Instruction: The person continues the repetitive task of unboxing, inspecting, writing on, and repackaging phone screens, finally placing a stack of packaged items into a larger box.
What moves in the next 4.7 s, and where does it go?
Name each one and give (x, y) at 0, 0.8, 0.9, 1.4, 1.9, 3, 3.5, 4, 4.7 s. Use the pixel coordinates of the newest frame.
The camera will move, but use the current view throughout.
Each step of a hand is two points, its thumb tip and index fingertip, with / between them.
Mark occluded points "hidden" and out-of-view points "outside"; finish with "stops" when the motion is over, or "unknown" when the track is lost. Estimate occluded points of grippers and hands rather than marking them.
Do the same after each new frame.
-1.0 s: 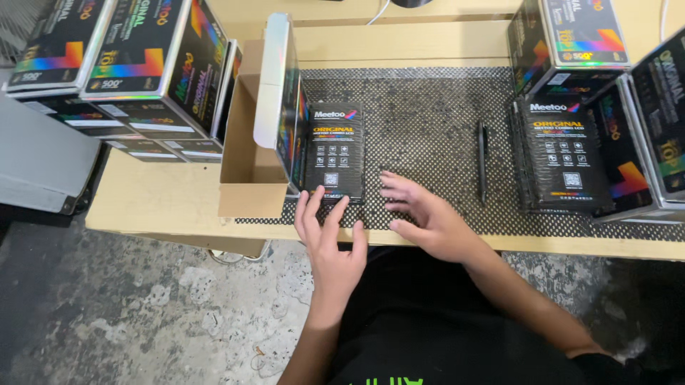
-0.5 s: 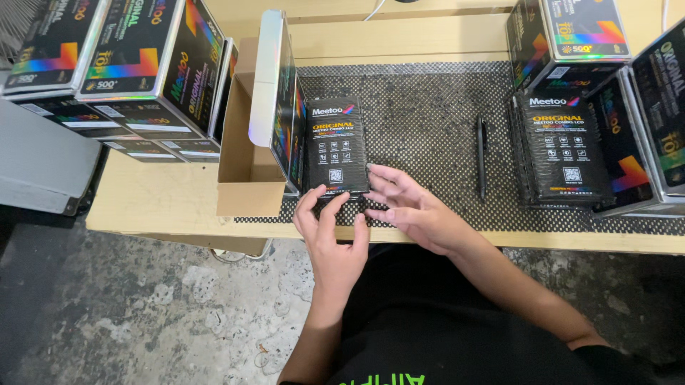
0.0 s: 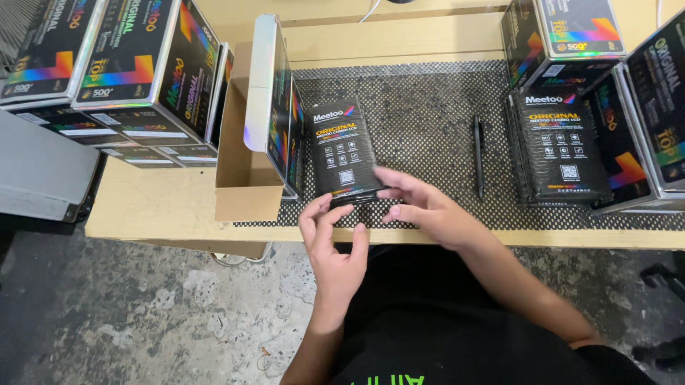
stack of black Meetoo screen packets: (342, 151) (366, 157) (366, 157) (382, 151) (404, 135) (433, 177) (432, 184) (448, 168) (477, 153)
black Meetoo cardboard box with flip lid: (260, 135) (260, 135) (260, 135) (260, 135) (260, 135) (260, 135) (260, 135) (259, 140) (292, 130)
left hand: (361, 223)/(351, 208) (377, 205)/(340, 168) (373, 194)/(334, 164) (381, 190)/(357, 158) (397, 191)/(365, 142) (423, 199)/(398, 153) (395, 208)/(394, 177) (297, 207)/(291, 211) (260, 181)/(261, 174)
right hand: (391, 214)/(375, 173) (403, 207)/(407, 155) (398, 204)/(405, 153) (410, 187)/(412, 153) (427, 182)/(438, 137) (426, 203)/(439, 159) (413, 209)/(408, 179) (427, 199)/(430, 168) (447, 184)/(463, 158)

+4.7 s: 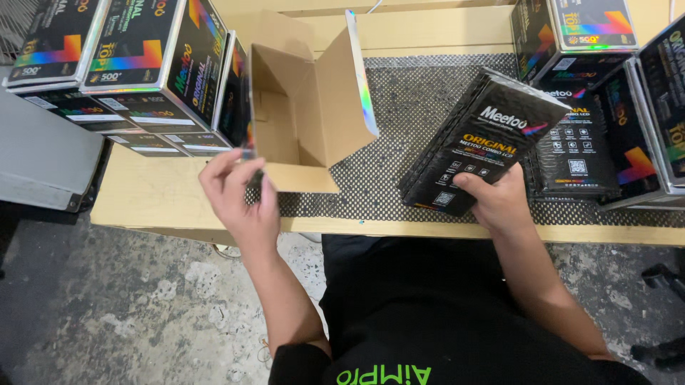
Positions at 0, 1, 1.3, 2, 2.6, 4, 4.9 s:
stack of black Meetoo screen packets: (482, 144) (554, 90) (377, 111) (399, 145) (406, 142) hidden hidden
black Meetoo cardboard box with flip lid: (298, 115) (378, 131) (382, 142) (408, 144) (408, 143) (410, 143) (359, 120)
left hand: (264, 167)/(266, 160) (390, 182)/(385, 205) (311, 152)/(309, 165) (316, 159)/(337, 154) (332, 143)/(320, 114) (376, 186)/(353, 147) (334, 159)/(298, 134)
right hand: (451, 175)/(467, 149) (472, 167)/(522, 63) (400, 142)/(403, 105) (421, 162)/(408, 112) (570, 129)/(501, 87) (463, 173)/(459, 140) (376, 184)/(414, 106)

